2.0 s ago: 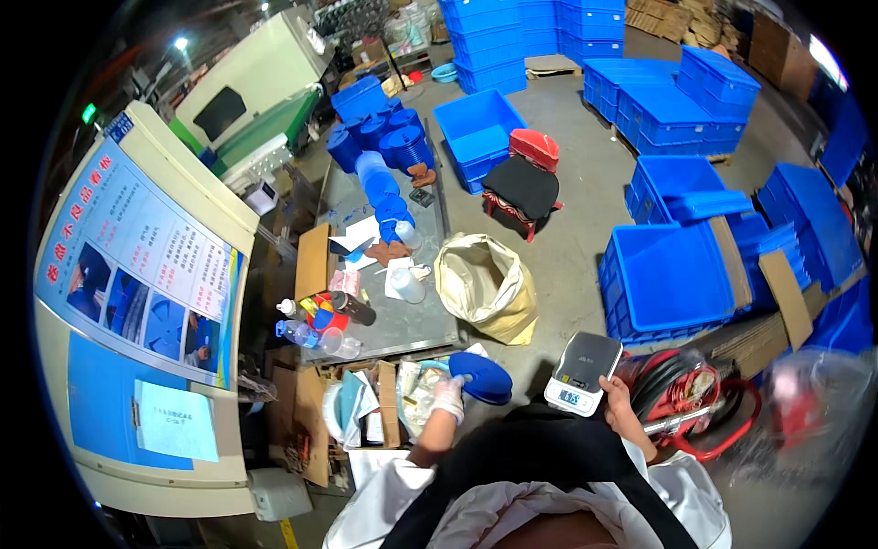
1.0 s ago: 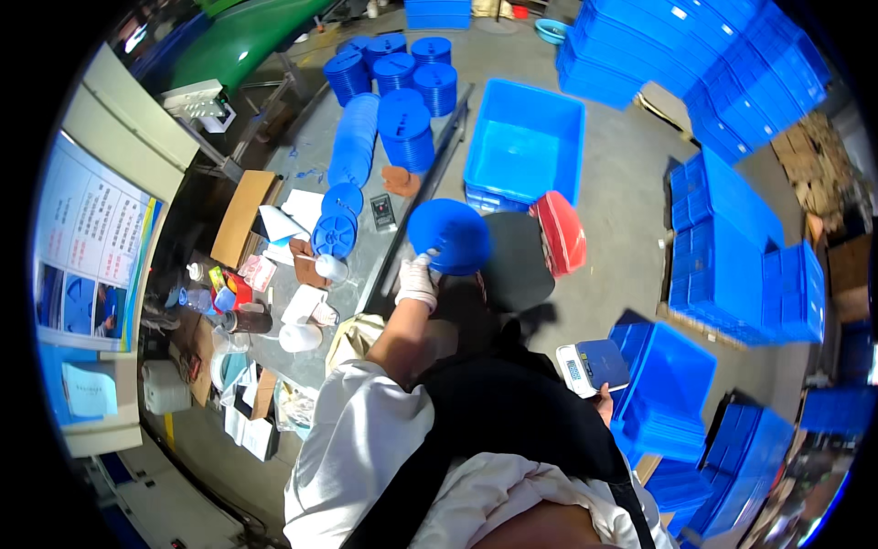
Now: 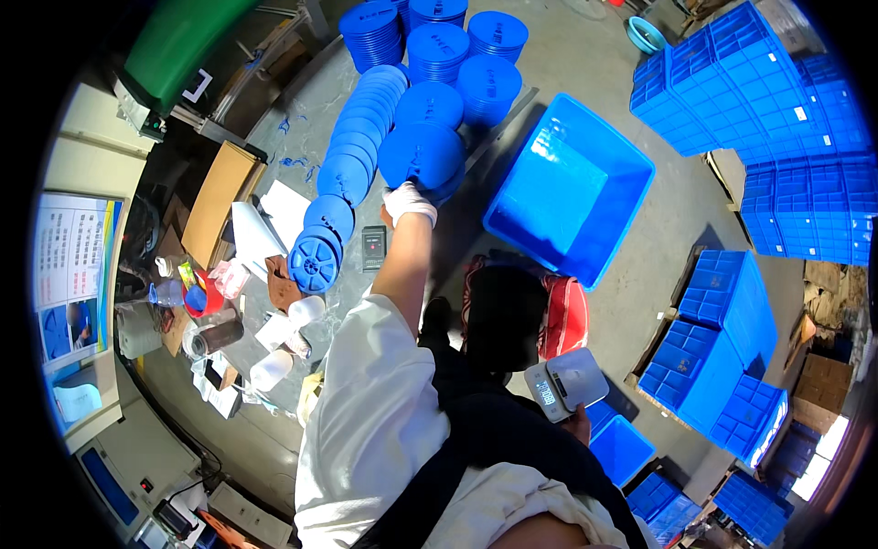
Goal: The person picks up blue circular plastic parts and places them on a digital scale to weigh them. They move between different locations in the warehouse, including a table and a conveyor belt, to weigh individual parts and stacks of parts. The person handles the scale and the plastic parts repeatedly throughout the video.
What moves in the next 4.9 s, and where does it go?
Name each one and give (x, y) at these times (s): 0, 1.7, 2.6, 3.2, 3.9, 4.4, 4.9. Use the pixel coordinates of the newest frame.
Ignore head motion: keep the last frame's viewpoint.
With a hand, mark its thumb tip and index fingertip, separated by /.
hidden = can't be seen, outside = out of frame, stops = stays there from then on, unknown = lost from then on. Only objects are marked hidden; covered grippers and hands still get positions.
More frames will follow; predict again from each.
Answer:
white digital scale with steel platform: (567, 383) (755, 220) (659, 14) outside outside outside hidden
left hand: (406, 183)/(396, 184) (741, 203)/(746, 210) (662, 20)/(651, 16) outside outside unknown
right hand: (579, 404)/(569, 396) (773, 247)/(758, 238) (663, 32)/(656, 34) outside outside outside outside

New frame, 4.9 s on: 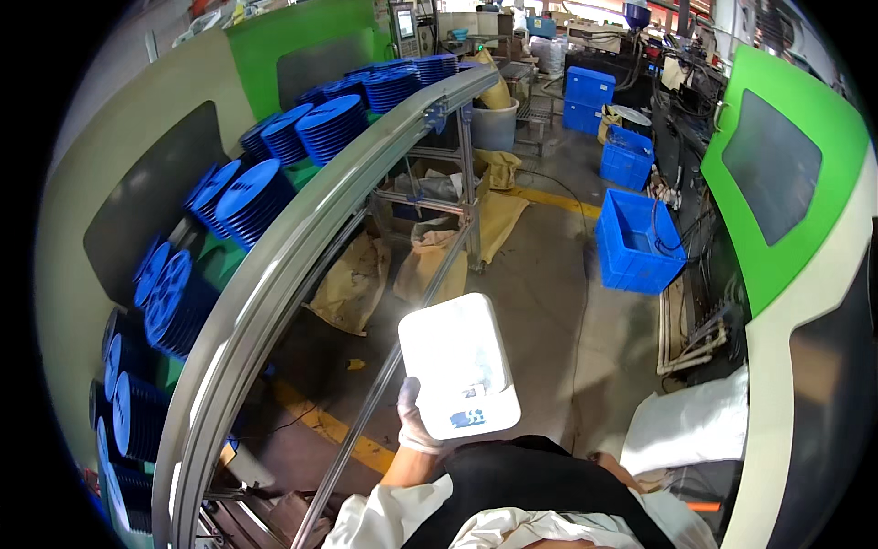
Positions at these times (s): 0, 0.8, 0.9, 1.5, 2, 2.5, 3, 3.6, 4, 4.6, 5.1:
white digital scale with steel platform: (458, 364) (514, 167) (511, 162) (487, 139) (489, 146) (486, 150) (481, 156) (483, 157) (489, 168) (562, 233) (584, 336)
stack of blue plastic discs: (390, 80) (390, 80) (390, 80) (390, 80) (390, 80) (399, 87) (413, 83) (432, 76) (450, 127) (489, 216) (435, 327)
left hand: (423, 375)/(460, 351) (491, 171)/(497, 167) (490, 163)/(494, 161) (479, 143)/(474, 146) (488, 149)/(475, 152) (485, 153)/(472, 159) (480, 159)/(469, 166) (485, 159)/(471, 167) (505, 172)/(483, 177) (584, 229)/(554, 238) (630, 328)/(598, 347)
right hand: (597, 458)/(599, 456) (582, 206)/(580, 207) (549, 166)/(545, 165) (463, 57)/(461, 61) (452, 66)/(451, 71) (450, 65)/(453, 67) (456, 60)/(458, 63) (473, 55)/(472, 60) (491, 69)/(487, 75) (490, 133)/(491, 135) (449, 240)/(448, 238)

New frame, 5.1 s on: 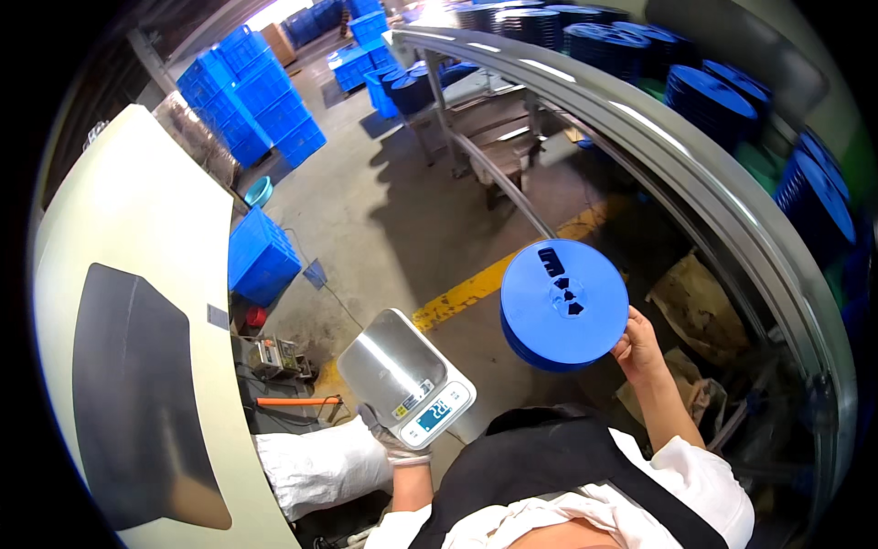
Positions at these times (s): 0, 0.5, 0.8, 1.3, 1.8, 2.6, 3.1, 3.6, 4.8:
white digital scale with steel platform: (405, 377) (324, 244) (301, 214) (299, 121) (292, 106) (278, 93) (259, 128) (243, 131) (205, 152)
stack of blue plastic discs: (564, 303) (414, 160) (359, 134) (355, 92) (335, 82) (312, 81) (264, 109) (225, 129) (207, 155)
left hand: (360, 408)/(385, 377) (294, 258)/(310, 242) (278, 223)/(289, 212) (281, 126)/(290, 124) (279, 110)/(286, 108) (270, 97)/(274, 96) (255, 128)/(256, 132) (238, 134)/(243, 135) (205, 149)/(206, 157)
right hand: (617, 320)/(620, 318) (450, 150)/(453, 148) (384, 123)/(385, 120) (367, 84)/(367, 83) (342, 71)/(343, 74) (317, 71)/(318, 72) (271, 99)/(272, 99) (234, 122)/(235, 122) (213, 146)/(212, 147)

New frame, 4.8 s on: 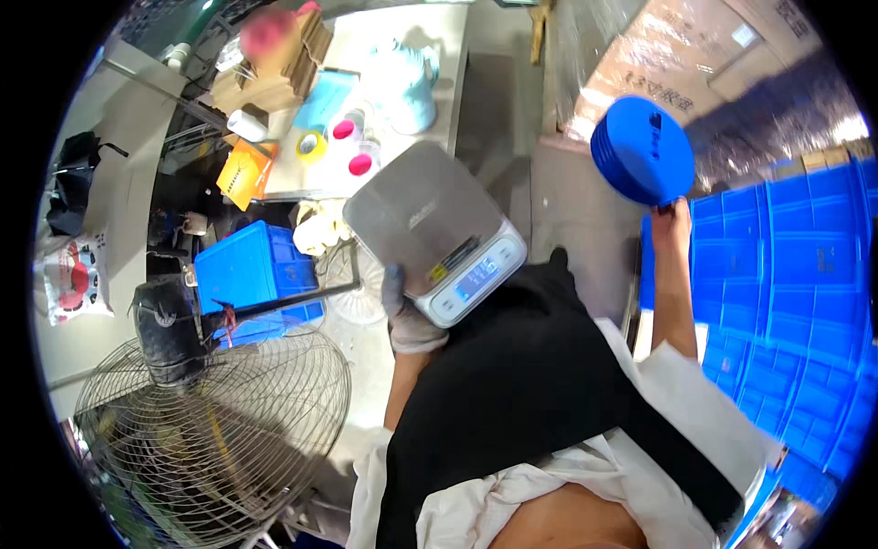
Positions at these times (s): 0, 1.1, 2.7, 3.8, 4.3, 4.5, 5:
white digital scale with steel platform: (434, 232) (476, 23) (391, 41) stops
stack of blue plastic discs: (645, 151) outside (425, 25) (431, 30) stops
blue plastic disc: hidden hidden hidden (432, 31) (380, 28) (372, 34) (369, 40)
left hand: (391, 269)/(423, 225) (461, 25)/(463, 29) (405, 53)/(392, 57) (421, 60)/(404, 68) unknown
right hand: (677, 194)/(674, 189) (573, 11)/(568, 7) (443, 17)/(442, 14) (444, 18)/(447, 16) (391, 13)/(394, 13) (379, 20)/(383, 20) (376, 25)/(379, 26)

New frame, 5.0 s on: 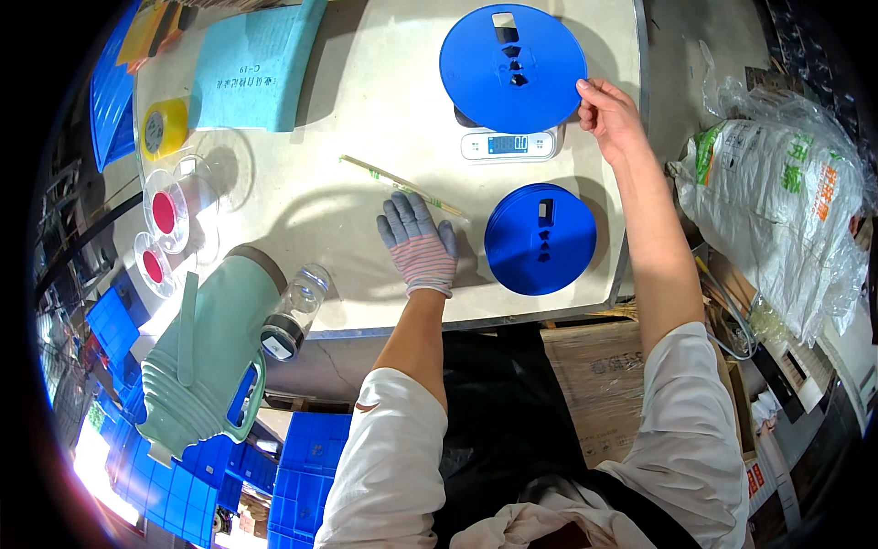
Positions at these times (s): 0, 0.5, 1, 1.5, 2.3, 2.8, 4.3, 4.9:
right hand: (579, 82)/(580, 89) (614, 137)/(608, 151) (641, 212)/(625, 229) (637, 211)/(626, 232) (635, 212)/(626, 232) (637, 157)/(623, 167) (609, 117)/(598, 133) (609, 121)/(600, 138)

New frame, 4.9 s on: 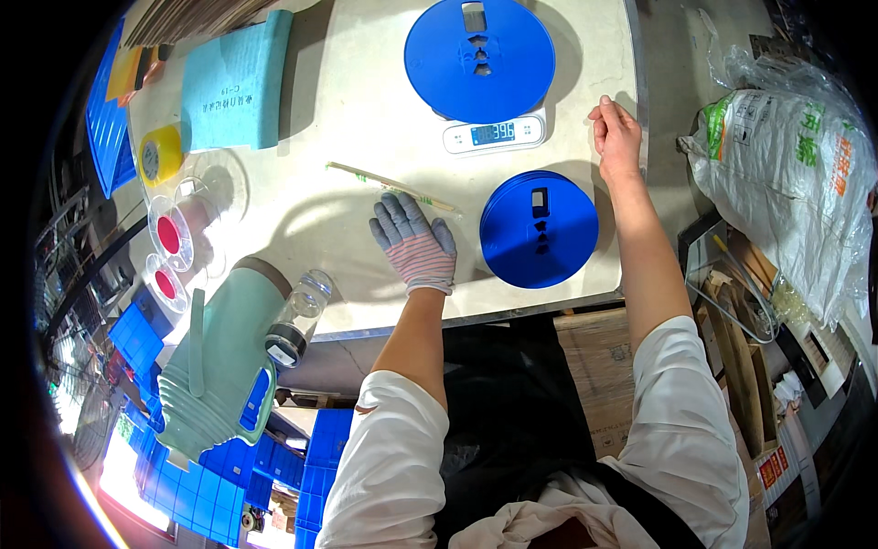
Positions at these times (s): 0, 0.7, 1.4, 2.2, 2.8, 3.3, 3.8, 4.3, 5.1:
blue plastic disc: (479, 59) (480, 57) (565, 1) stops
blue plastic disc: hidden hidden (537, 228) (546, 228) (491, 58) (482, 56) stops
right hand: (602, 98)/(594, 117) (551, 73)/(551, 79) (610, 85)/(606, 92) (607, 235)/(611, 240) (567, 64)/(565, 71) (582, 44)/(577, 49) (610, 54)/(609, 48) (605, 62)/(596, 70) (554, 61)/(556, 68)

